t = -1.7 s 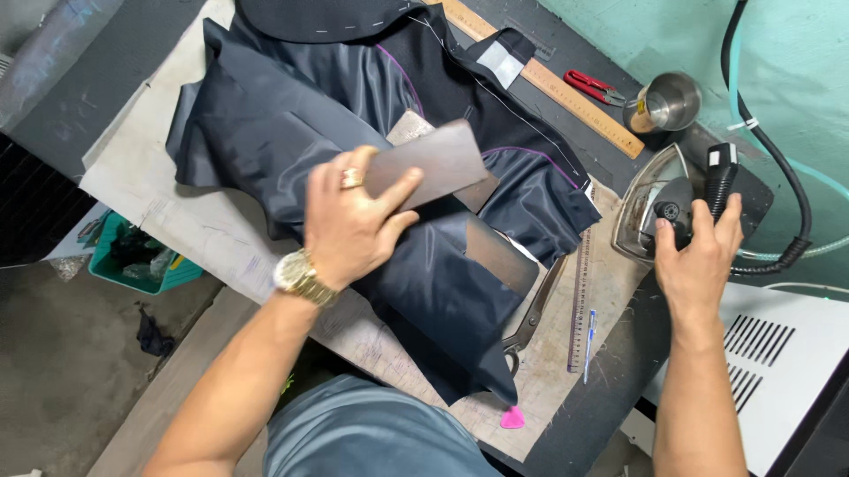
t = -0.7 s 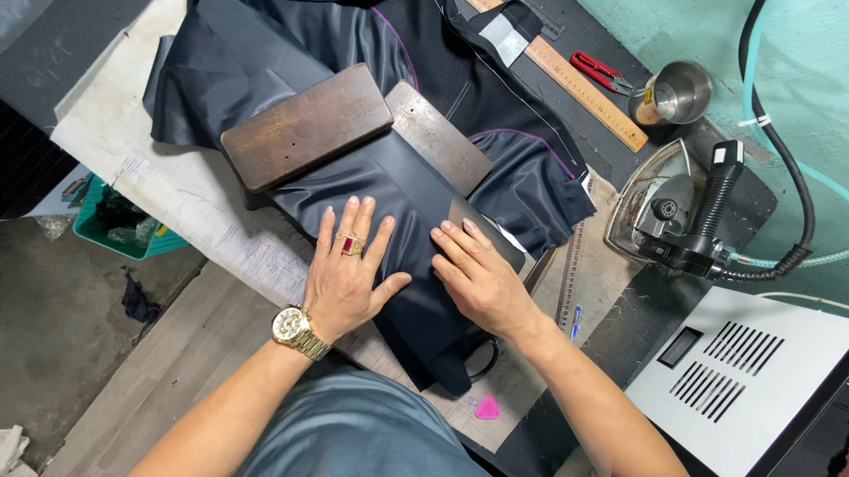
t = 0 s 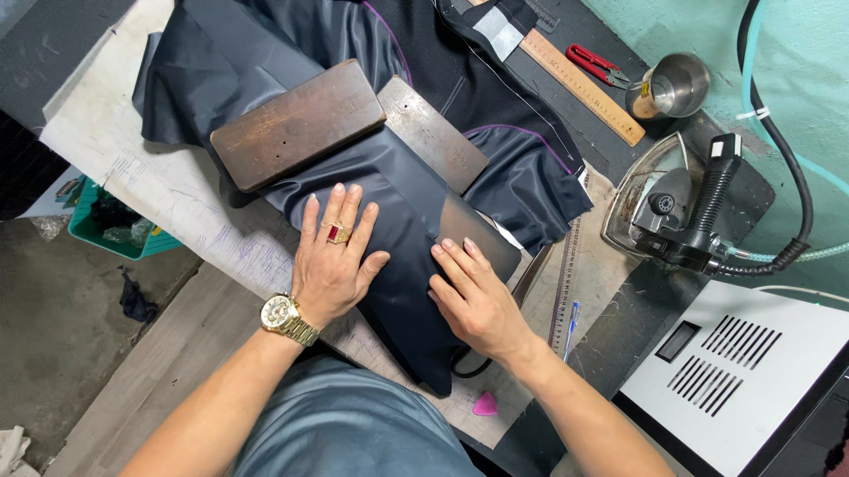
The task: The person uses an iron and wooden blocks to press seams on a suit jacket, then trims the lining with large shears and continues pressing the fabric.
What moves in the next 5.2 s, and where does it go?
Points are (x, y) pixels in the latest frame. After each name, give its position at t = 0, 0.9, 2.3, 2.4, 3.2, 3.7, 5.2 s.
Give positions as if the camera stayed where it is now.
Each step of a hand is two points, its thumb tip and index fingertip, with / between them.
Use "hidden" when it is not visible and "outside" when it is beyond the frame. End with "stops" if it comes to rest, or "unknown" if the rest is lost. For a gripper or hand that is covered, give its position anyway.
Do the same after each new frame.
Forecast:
steam iron with black handle: (671, 205) (671, 205) (671, 205) (671, 205) (664, 250) (433, 197) (687, 228)
dark suit jacket with satin lining: (381, 188) (386, 186) (362, 185) (362, 185) (362, 185) (362, 185) (384, 189)
left hand: (390, 252)/(375, 203) (408, 238)/(383, 188) (398, 239)/(370, 194) (396, 239)/(369, 195) (399, 253)/(364, 201) (400, 256)/(356, 200) (409, 274)/(394, 240)
right hand: (428, 288)/(432, 275) (418, 284)/(418, 268) (558, 231)/(573, 223) (634, 224)/(664, 215) (715, 217)/(714, 254) (426, 204)/(454, 184) (598, 244)/(607, 229)

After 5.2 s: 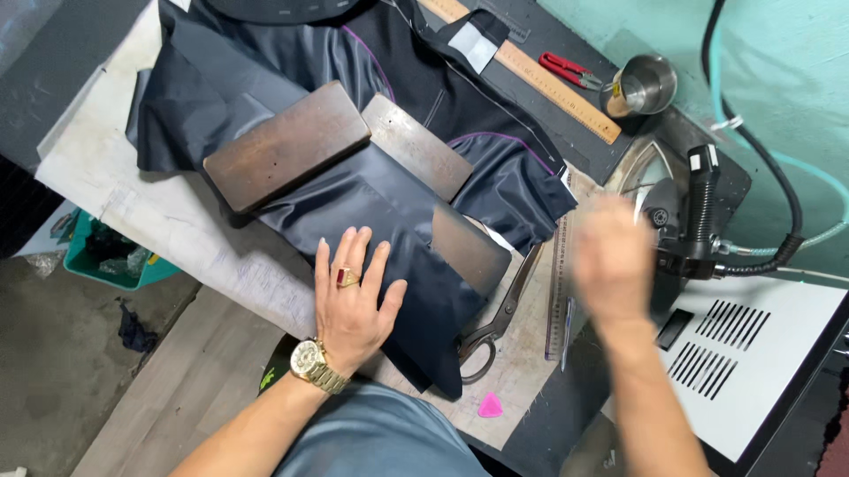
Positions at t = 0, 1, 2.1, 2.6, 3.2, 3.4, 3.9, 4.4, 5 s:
steam iron with black handle: (674, 212) (674, 212) (674, 212) (675, 244) (409, 234) (421, 243) (492, 278) (427, 223) (575, 281)
left hand: (401, 276)/(385, 244) (380, 282)/(364, 236) (373, 286)/(348, 234) (374, 285)/(348, 233) (373, 288)/(333, 232) stops
right hand: (581, 234)/(588, 219) (418, 299)/(420, 280) (656, 270)/(677, 219) (709, 202)/(716, 220) (400, 238)/(445, 225) (412, 262)/(454, 244) (490, 299)/(535, 281) (421, 235)/(465, 219) (584, 257)/(621, 275)

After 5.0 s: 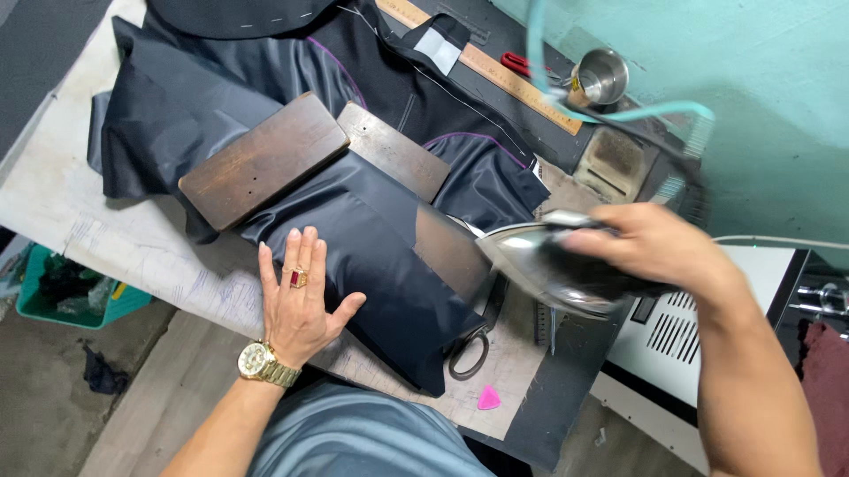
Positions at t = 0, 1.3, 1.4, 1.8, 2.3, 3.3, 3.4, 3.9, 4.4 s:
steam iron with black handle: (557, 265) (635, 177) (632, 182) (632, 182) (632, 182) (632, 182) (632, 182) (632, 182) (630, 175)
dark brown wooden block: (264, 160) (423, 302) (410, 318) (26, 181) (37, 182) stops
pale glossy wooden block: (394, 152) (394, 152) (394, 152) (394, 152) (397, 153) (356, 134) (362, 137) stops
dark suit jacket with satin lining: (348, 201) (348, 201) (348, 201) (348, 201) (321, 188) (319, 174) (318, 178) (326, 190) (333, 194)
left hand: (364, 295)/(323, 244) (424, 330)/(423, 293) (411, 343)/(404, 307) (77, 195)/(18, 181) (225, 216)/(181, 179) (242, 202)/(217, 167) (240, 201)/(218, 168) (264, 191)/(226, 150) (260, 197)/(225, 157)
right hand: (563, 240)/(598, 254) (605, 210)/(632, 183) (608, 209)/(639, 188) (360, 287)/(376, 264) (413, 178)/(419, 159) (343, 132)/(346, 97) (392, 129)/(402, 101) (382, 276)/(394, 244) (614, 217)/(640, 194)

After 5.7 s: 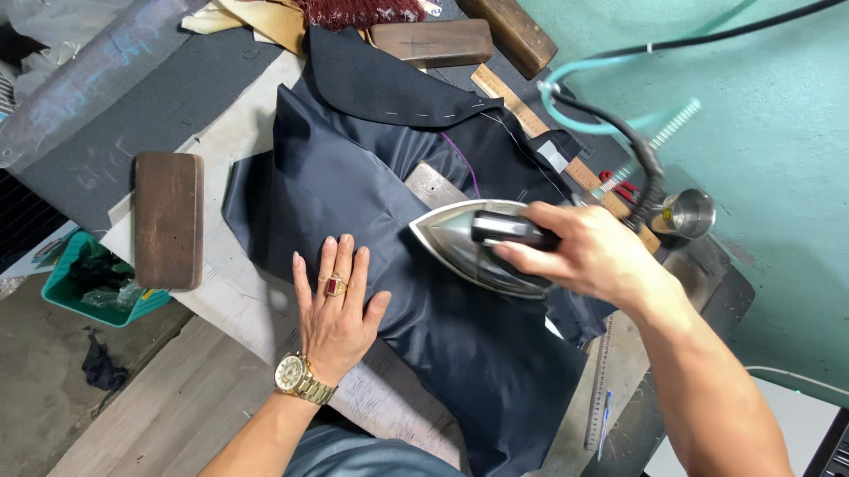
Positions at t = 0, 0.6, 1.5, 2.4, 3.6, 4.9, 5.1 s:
steam iron with black handle: (488, 246) (402, 201) (721, 360) (707, 316) (725, 334) stops
dark brown wooden block: (168, 220) (168, 220) (175, 212) (405, 214) (480, 220) (141, 158) (141, 158)
dark suit jacket with satin lining: (401, 252) (401, 252) (401, 252) (401, 252) (401, 252) (434, 246) (439, 245)
left hand: (388, 291)/(367, 249) (388, 292)/(349, 248) (228, 238)/(176, 211) (397, 258)/(404, 218) (440, 215)/(494, 197) (349, 276)/(365, 239) (324, 275)/(341, 242)
right hand: (507, 252)/(519, 233) (394, 206)/(423, 182) (750, 323)/(743, 347) (686, 337)/(712, 324) outside (481, 401)/(509, 394) (465, 420)/(485, 415)

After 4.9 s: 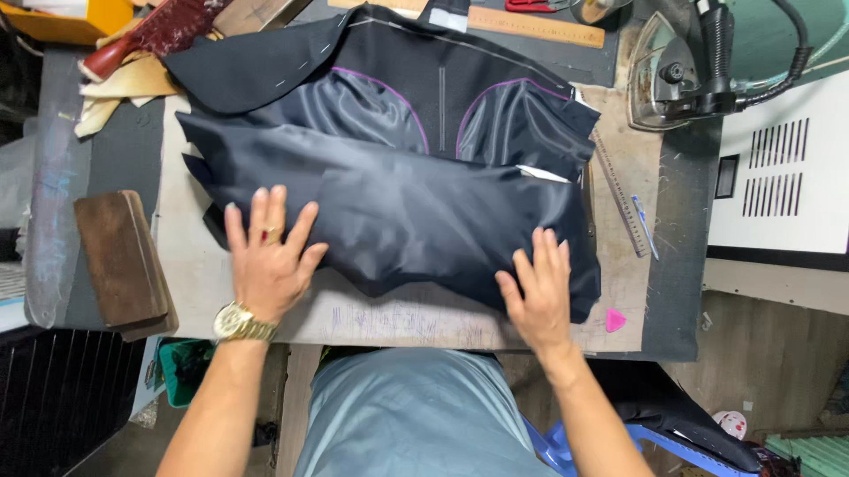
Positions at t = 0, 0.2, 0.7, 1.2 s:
dark suit jacket with satin lining: (398, 179) (401, 176) (393, 170) (392, 138)
left hand: (323, 242)/(313, 206) (305, 255)/(299, 221) (300, 174)/(292, 156) (354, 268)/(344, 267)
right hand: (497, 271)/(515, 251) (492, 293)/(505, 279) (475, 270)/(497, 231) (486, 201)/(507, 176)

